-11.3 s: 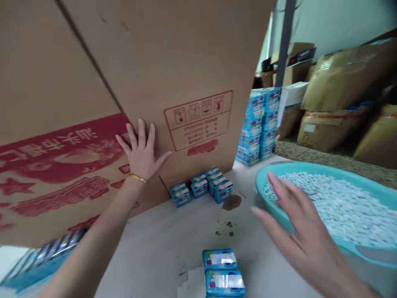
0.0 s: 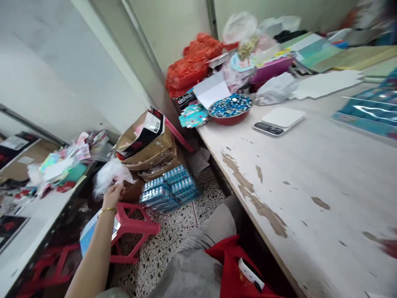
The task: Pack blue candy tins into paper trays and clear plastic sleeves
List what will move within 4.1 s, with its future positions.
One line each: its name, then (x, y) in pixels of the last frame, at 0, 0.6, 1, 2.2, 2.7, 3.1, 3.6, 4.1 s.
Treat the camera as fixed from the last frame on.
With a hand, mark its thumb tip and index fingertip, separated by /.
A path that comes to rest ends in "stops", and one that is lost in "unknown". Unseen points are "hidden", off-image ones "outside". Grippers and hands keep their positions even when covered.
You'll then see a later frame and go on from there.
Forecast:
row of blue tins in clear plastic sleeve: (176, 175) (176, 175) (175, 174) (173, 170) (182, 142) outside hidden hidden
left hand: (126, 181)/(128, 184) (164, 179)/(162, 180) (166, 179)/(164, 181) unknown

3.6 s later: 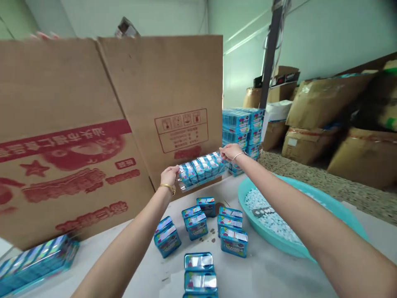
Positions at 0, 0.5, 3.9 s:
row of blue tins in clear plastic sleeve: (201, 169) (209, 181) (210, 196)
left hand: (182, 163)/(177, 170) (196, 177)/(192, 181) unknown

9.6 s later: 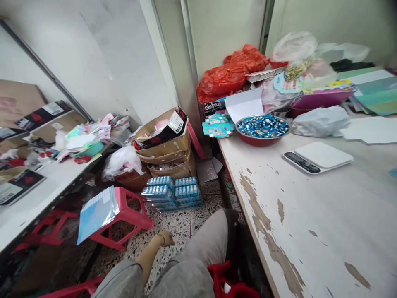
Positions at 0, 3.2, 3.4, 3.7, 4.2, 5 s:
row of blue tins in clear plastic sleeve: (185, 181) (220, 145) (367, 161) hidden outside outside

